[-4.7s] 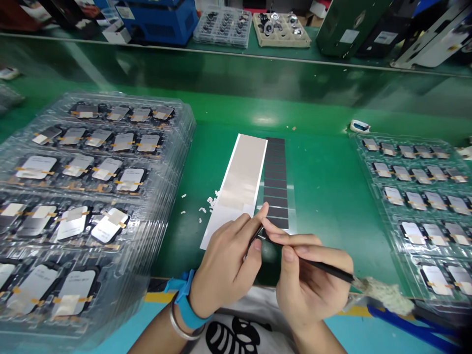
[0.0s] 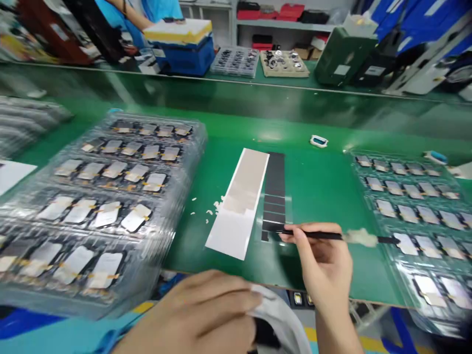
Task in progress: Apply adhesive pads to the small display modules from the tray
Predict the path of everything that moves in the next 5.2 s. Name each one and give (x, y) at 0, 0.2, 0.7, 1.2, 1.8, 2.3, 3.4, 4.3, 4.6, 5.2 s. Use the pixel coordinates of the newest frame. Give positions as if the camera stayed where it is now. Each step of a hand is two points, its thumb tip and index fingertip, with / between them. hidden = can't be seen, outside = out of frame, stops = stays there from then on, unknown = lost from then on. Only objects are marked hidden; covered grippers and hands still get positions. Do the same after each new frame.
black tweezers with wrapped handle: (328, 236) (312, 234) (309, 234) (311, 233) (313, 234) (328, 245) (315, 251) stops
small display module with orange flex cable: hidden (264, 260) (262, 251) (263, 249) (252, 233) (254, 237) (252, 228) stops
right hand: (294, 230)/(299, 231) (286, 234)/(289, 234) (281, 235)/(285, 235) (285, 232)/(288, 234) (293, 230)/(295, 236) (296, 235)/(304, 241) (273, 236)/(282, 238) stops

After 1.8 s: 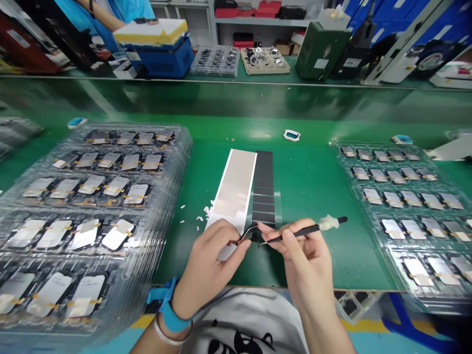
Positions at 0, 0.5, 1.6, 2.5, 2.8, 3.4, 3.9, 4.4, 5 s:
black tweezers with wrapped handle: (304, 231) (318, 241) (305, 249) (301, 253) (303, 251) (302, 250) (303, 252) stops
left hand: (243, 239)/(240, 251) (248, 237)/(251, 240) (246, 234)/(254, 201) stops
right hand: (284, 229)/(287, 234) (286, 235)/(294, 239) (265, 237)/(273, 239) (264, 240)/(272, 241) stops

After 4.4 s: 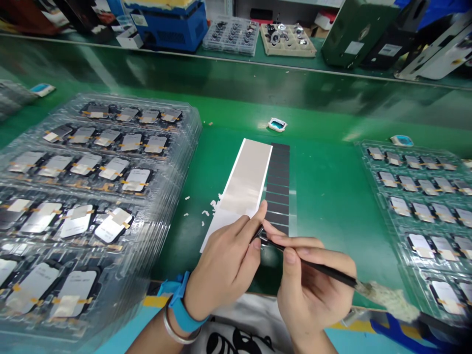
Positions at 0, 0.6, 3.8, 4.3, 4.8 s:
black tweezers with wrapped handle: (341, 277) (339, 276) hidden (318, 233) (316, 231)
small display module with orange flex cable: (257, 235) (256, 238) hidden outside outside
small display module with orange flex cable: (12, 212) (12, 212) outside (156, 251) (265, 261)
left hand: (257, 238)/(270, 202) (259, 241)/(272, 205) outside (279, 300)/(284, 301) (267, 261)/(269, 264)

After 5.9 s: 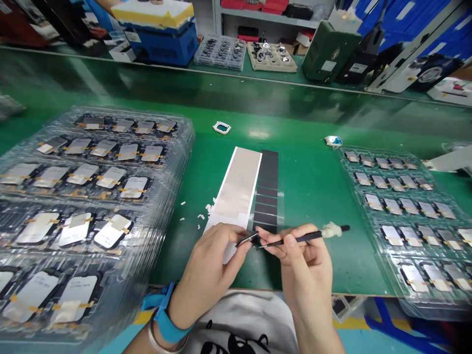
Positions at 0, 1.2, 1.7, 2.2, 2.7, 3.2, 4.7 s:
black tweezers with wrapped handle: (306, 237) (314, 263) (312, 261) (310, 259) (311, 258) (311, 259) (311, 263)
small display module with orange flex cable: (246, 240) (242, 236) stops
left hand: (243, 242)/(242, 250) (247, 239)/(256, 204) (245, 239)/(257, 205) (245, 239)/(255, 204) (245, 239)/(254, 204) (245, 239)/(254, 203) (246, 237)/(258, 206)
right hand: (285, 234)/(289, 239) (270, 244)/(280, 249) (270, 243)/(279, 248) (269, 241)/(277, 245) (267, 241)/(276, 245) (266, 242)/(277, 245) (268, 244)/(279, 247)

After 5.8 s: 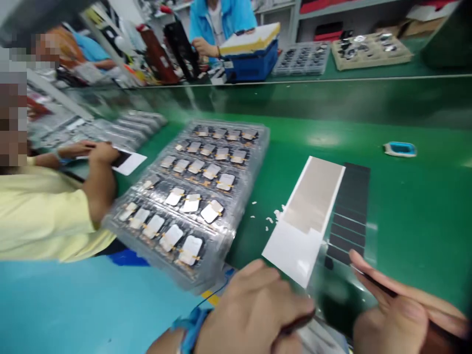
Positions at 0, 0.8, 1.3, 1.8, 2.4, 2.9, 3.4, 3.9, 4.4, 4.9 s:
black tweezers with wrapped handle: hidden hidden (422, 327) outside (409, 276) (411, 275) (441, 289) (416, 279) (427, 282) (442, 299)
small display module with orange flex cable: (306, 329) hidden hidden (162, 189) stops
small display module with orange flex cable: (175, 197) (175, 197) (162, 195) (227, 232) (334, 294) (333, 295) (329, 287) (326, 286) (325, 284) (315, 258)
left hand: (297, 302)/(323, 282) (171, 194)/(176, 188) (171, 193)/(176, 193) outside (333, 295)/(335, 300) (332, 296)/(332, 300) (329, 285)/(330, 292) (326, 284)/(328, 293) (325, 282)/(327, 291) (310, 258)/(310, 268)

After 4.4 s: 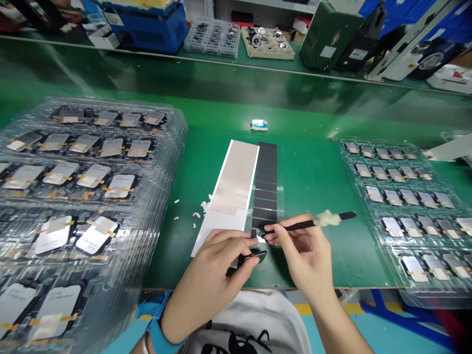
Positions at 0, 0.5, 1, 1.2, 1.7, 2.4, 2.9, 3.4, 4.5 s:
black tweezers with wrapped handle: (307, 224) (310, 236) (327, 257) (320, 256) (309, 253) (309, 251) (309, 251) (309, 257) (311, 256)
small display module with orange flex cable: (251, 256) (240, 238) (236, 239) (236, 234) (236, 234) (237, 233) (237, 232) (237, 233) (239, 236)
left hand: (250, 255)/(252, 262) (234, 241)/(233, 251) (238, 238)/(254, 221) (237, 234)/(254, 213) (240, 238)/(251, 205) (237, 238)/(248, 205) (237, 236)/(249, 204) (237, 236)/(249, 206) (240, 234)/(251, 210)
right hand: (277, 225)/(282, 227) (286, 233)/(289, 237) (272, 244)/(286, 251) (267, 244)/(281, 248) (261, 241)/(272, 242) (261, 239)/(271, 240) (260, 238)/(270, 240) (260, 240)/(269, 244) (263, 242)/(273, 245)

